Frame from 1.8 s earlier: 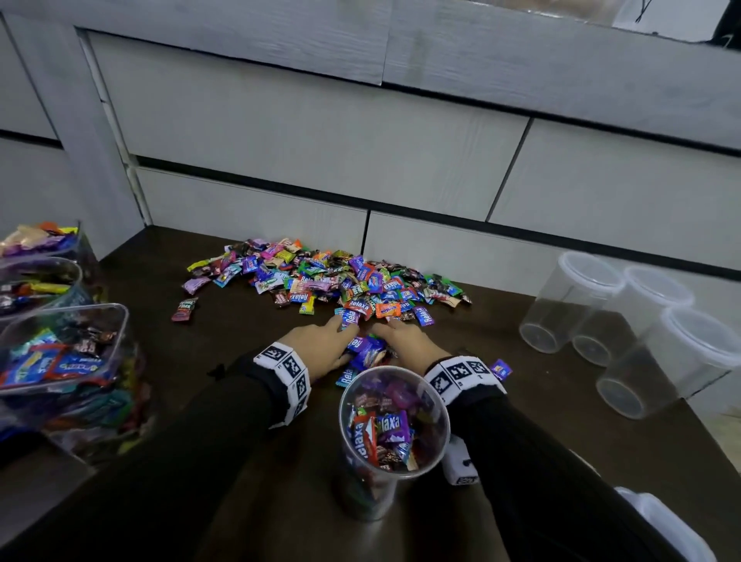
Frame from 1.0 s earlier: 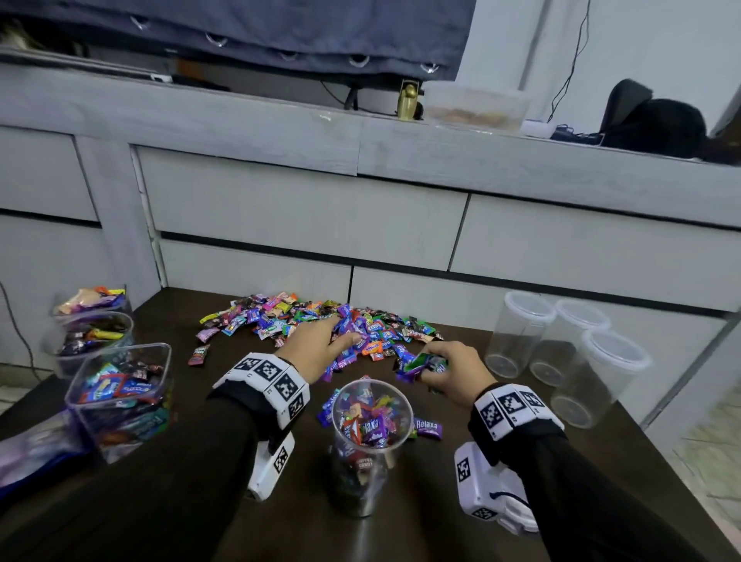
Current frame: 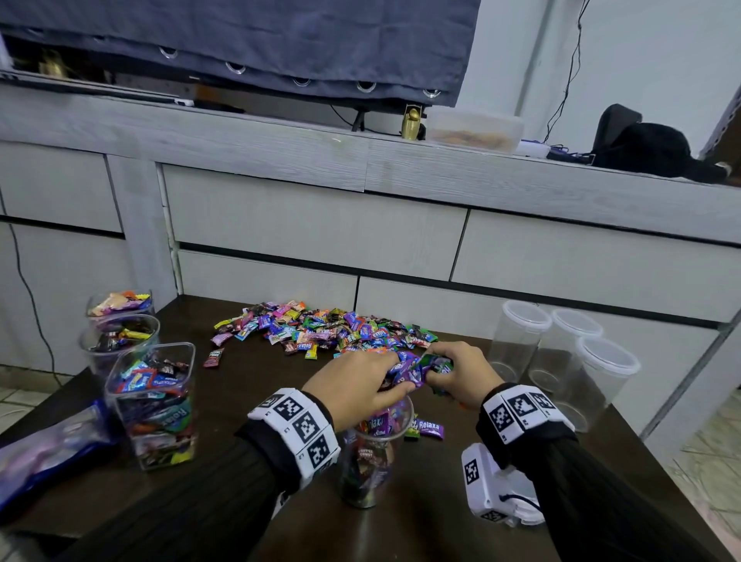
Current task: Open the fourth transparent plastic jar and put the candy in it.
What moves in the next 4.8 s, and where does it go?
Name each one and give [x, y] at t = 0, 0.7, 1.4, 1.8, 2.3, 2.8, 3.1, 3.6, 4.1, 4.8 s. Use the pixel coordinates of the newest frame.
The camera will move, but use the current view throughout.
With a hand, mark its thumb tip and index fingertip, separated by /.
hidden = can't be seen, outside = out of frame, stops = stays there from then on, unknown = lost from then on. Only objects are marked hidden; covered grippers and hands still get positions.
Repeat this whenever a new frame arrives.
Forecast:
clear round plastic jar: [373, 452] [373, 452] [361, 440] [366, 432] [374, 429] stops
handful of wrapped candies: [401, 371] [382, 396] [371, 401] hidden hidden hidden hidden hidden hidden hidden
handful of wrapped candies: [433, 364] [424, 363] [429, 347] [386, 373] [377, 386] [377, 400] stops
left hand: [412, 382]/[386, 378] [386, 405]/[373, 393] [386, 415]/[381, 373] [371, 451]/[372, 366] [390, 445]/[379, 374] stops
right hand: [425, 371]/[420, 366] [420, 370]/[417, 360] [426, 355]/[426, 353] [390, 380]/[386, 374] [371, 376]/[375, 362] [362, 352]/[364, 366] [377, 396]/[374, 377] [421, 356]/[423, 345] [392, 425]/[418, 387] [424, 444]/[417, 435]

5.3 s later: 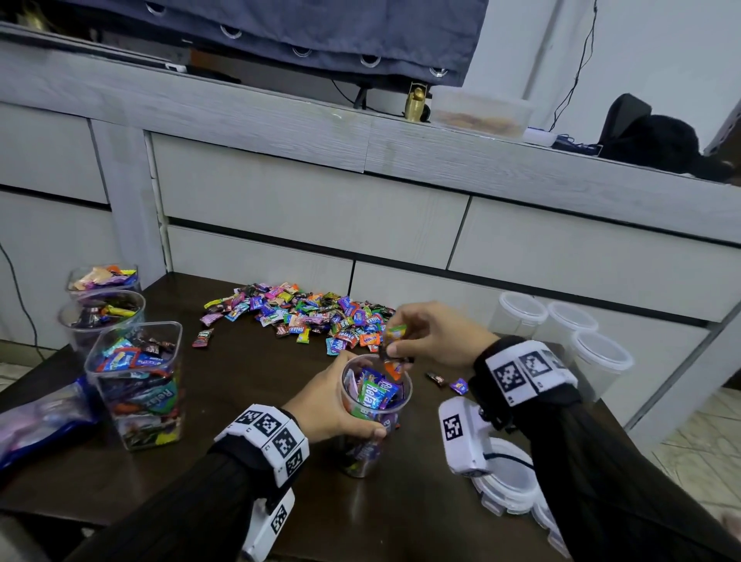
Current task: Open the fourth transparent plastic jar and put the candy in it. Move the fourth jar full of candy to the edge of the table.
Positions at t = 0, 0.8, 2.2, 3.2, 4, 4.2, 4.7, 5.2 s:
clear round plastic jar: [370, 414] [370, 418] [370, 421] [565, 419] [574, 402] stops
clear round plastic jar: [593, 370] [593, 370] [593, 370] [593, 370] [591, 362] [585, 348] [506, 321] [386, 424]
round clear plastic lid: [602, 350] [602, 350] [602, 350] [602, 350] [587, 345] [589, 329] [517, 280] [385, 388]
few small wrapped candies: [394, 348] [369, 369] [364, 377] hidden hidden hidden hidden hidden
left hand: [384, 433]/[375, 364] [384, 434]/[370, 361] [363, 465]/[370, 386] [345, 453]/[338, 403] [345, 454]/[338, 405] [345, 454]/[338, 405] [379, 410]/[365, 359] [385, 455]/[386, 368]
right hand: [385, 350]/[388, 337] [378, 365]/[370, 362] [354, 425]/[367, 351] [545, 407]/[572, 360] [565, 355]/[605, 343] [568, 348]/[604, 322] [500, 300]/[514, 261] [386, 425]/[380, 365]

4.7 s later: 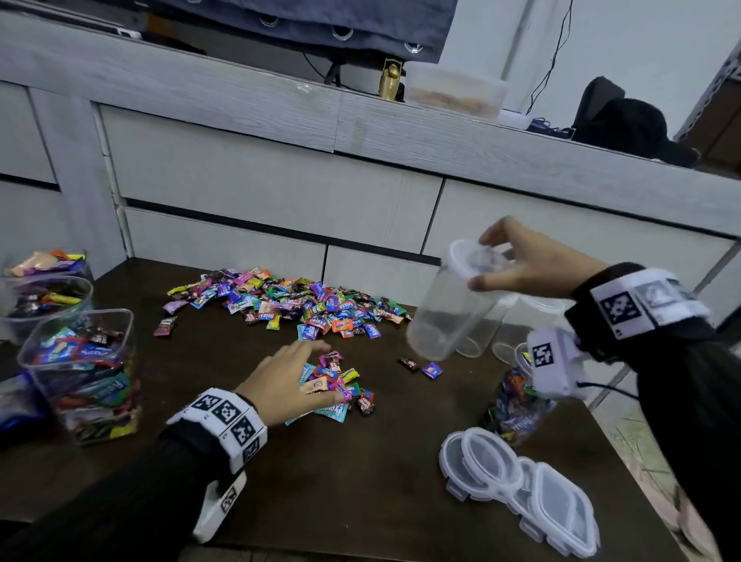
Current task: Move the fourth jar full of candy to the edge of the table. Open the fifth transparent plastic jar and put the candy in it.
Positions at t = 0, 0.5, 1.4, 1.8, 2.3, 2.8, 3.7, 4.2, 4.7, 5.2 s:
clear round plastic jar: [454, 302] [333, 411] [325, 411] [327, 405] [316, 398] [312, 403] [321, 418] [329, 414] [330, 412] [334, 425]
round clear plastic lid: [479, 262] [341, 376] [330, 377] [334, 365] [320, 357] [314, 364] [325, 378] [328, 368] [336, 366] [459, 364]
left hand: [346, 396]/[333, 345] [348, 442]/[353, 354] [335, 442]/[339, 364] [348, 440]/[335, 359] [325, 429]/[321, 352] [318, 431]/[319, 335] [311, 434]/[309, 360] [336, 438]/[327, 357] [341, 437]/[331, 349] [343, 448]/[339, 366]
right hand: [466, 283]/[481, 244] [348, 411]/[344, 351] [350, 364]/[354, 402] [348, 361]/[377, 410] [340, 366]/[364, 389] [346, 356]/[355, 405] [364, 375]/[367, 377] [343, 397]/[355, 423] [329, 398]/[363, 337] [434, 383]/[463, 351]

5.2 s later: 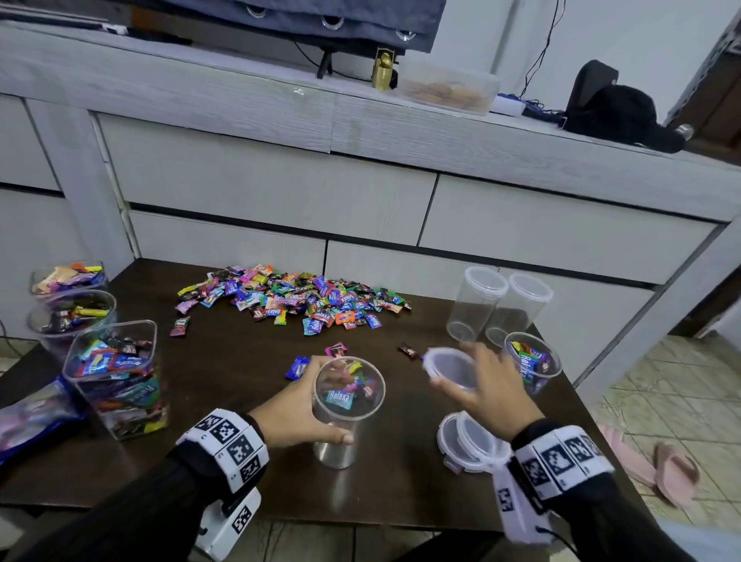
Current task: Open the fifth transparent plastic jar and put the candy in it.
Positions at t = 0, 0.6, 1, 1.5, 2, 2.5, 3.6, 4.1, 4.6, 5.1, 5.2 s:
round clear plastic lid: [452, 369] [464, 431] hidden hidden hidden hidden hidden hidden hidden hidden hidden
pile of colorful wrapped candies: [294, 297] [294, 297] [294, 297] [302, 292] [311, 296] [319, 299] [312, 303] stops
handful of wrapped candies: hidden hidden hidden hidden hidden hidden [311, 305] [358, 305] [378, 344] [367, 351] [366, 362]
handful of wrapped candies: hidden hidden hidden hidden hidden hidden [372, 333] [384, 337] [397, 346] [394, 336] [393, 338]
left hand: [353, 437]/[345, 363] [339, 436]/[338, 360] [269, 321]/[239, 313] [252, 285]/[213, 276] [319, 316]/[291, 295] [327, 334]/[305, 296] [318, 304]/[306, 298] [368, 306]/[357, 308] [388, 346]/[371, 336] [380, 355]/[364, 342] [379, 364]/[361, 354]
right hand: [431, 377]/[458, 345] [438, 439]/[463, 398] [382, 363]/[420, 340] [353, 315]/[379, 286] [320, 331]/[330, 299] [351, 320]/[349, 303] [362, 342]/[363, 318] [375, 347]/[378, 328] [384, 350]/[383, 335] [386, 347]/[388, 329] [384, 347]/[387, 328]

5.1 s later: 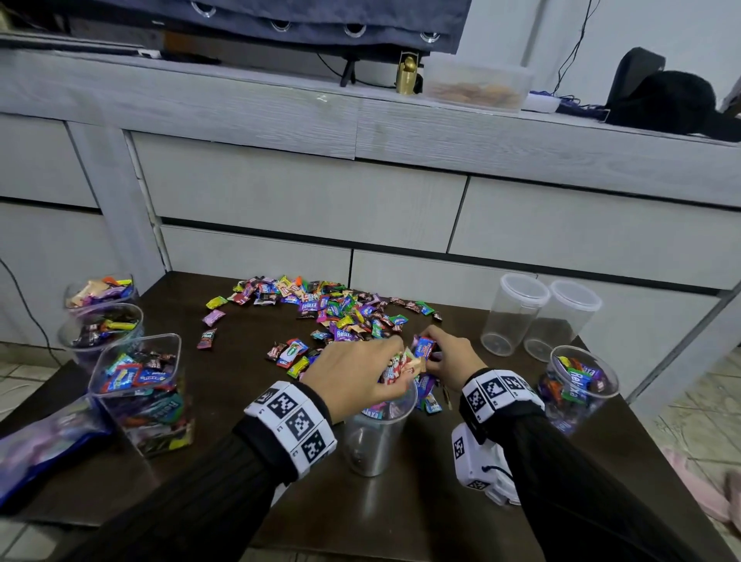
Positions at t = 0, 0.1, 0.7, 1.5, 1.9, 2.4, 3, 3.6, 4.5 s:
handful of wrapped candies: [397, 367] [397, 379] [391, 390] [368, 445] [368, 445] hidden hidden hidden hidden
handful of wrapped candies: [425, 349] [424, 351] [421, 333] [391, 332] [376, 361] [370, 394] [373, 412] hidden hidden
left hand: [411, 371]/[394, 357] [411, 381]/[390, 370] [401, 396]/[400, 377] [388, 426]/[365, 330] [391, 425]/[372, 338] [394, 418]/[384, 350] [338, 353]/[326, 334] [346, 411]/[337, 345] [349, 359]/[343, 344]
right hand: [416, 361]/[418, 341] [414, 361]/[417, 341] [410, 346]/[412, 322] [373, 337]/[379, 313] [361, 373]/[355, 339] [371, 399]/[355, 378] [416, 343]/[424, 326] [365, 402]/[381, 343] [393, 358]/[388, 348]

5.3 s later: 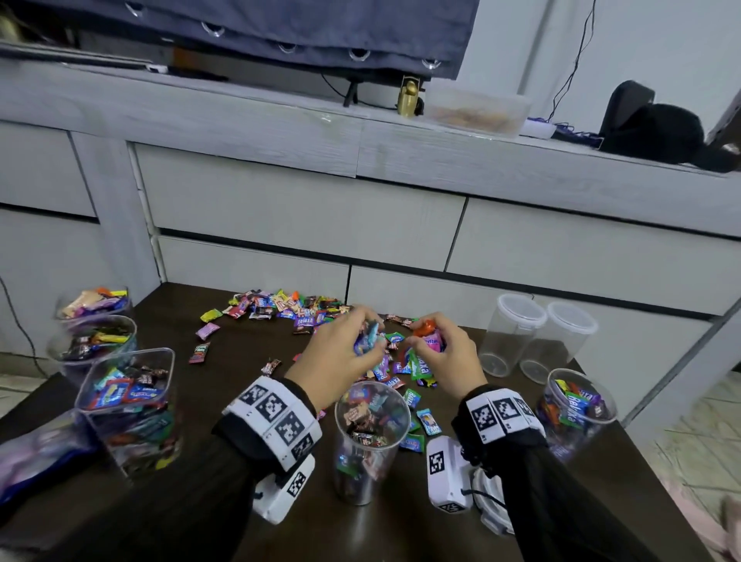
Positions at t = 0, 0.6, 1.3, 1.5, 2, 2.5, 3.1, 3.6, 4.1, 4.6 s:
pile of colorful wrapped candies: [324, 315] [324, 315] [324, 315] [324, 315] [324, 315] [324, 315] [324, 315] [324, 315] [338, 308] [343, 303]
handful of wrapped candies: [368, 337] [390, 407] [386, 409] [381, 409] [366, 427] hidden hidden hidden hidden hidden
handful of wrapped candies: [426, 337] [423, 341] [429, 337] [430, 335] [388, 370] [375, 399] [362, 439] stops
left hand: [384, 339]/[379, 327] [398, 416]/[399, 386] [407, 416]/[398, 391] [408, 422]/[399, 403] [381, 466]/[374, 357] [383, 460]/[376, 379] [334, 400]/[347, 363] [313, 423]/[280, 360] [332, 413]/[331, 347] [349, 388]/[349, 357]
right hand: [408, 337]/[412, 331] [405, 336]/[410, 329] [409, 336]/[416, 329] [411, 333]/[417, 326] [368, 365]/[371, 357] [360, 385]/[356, 387] [421, 370]/[429, 348] [380, 425]/[416, 379] [358, 412]/[376, 349] [350, 393]/[354, 359]

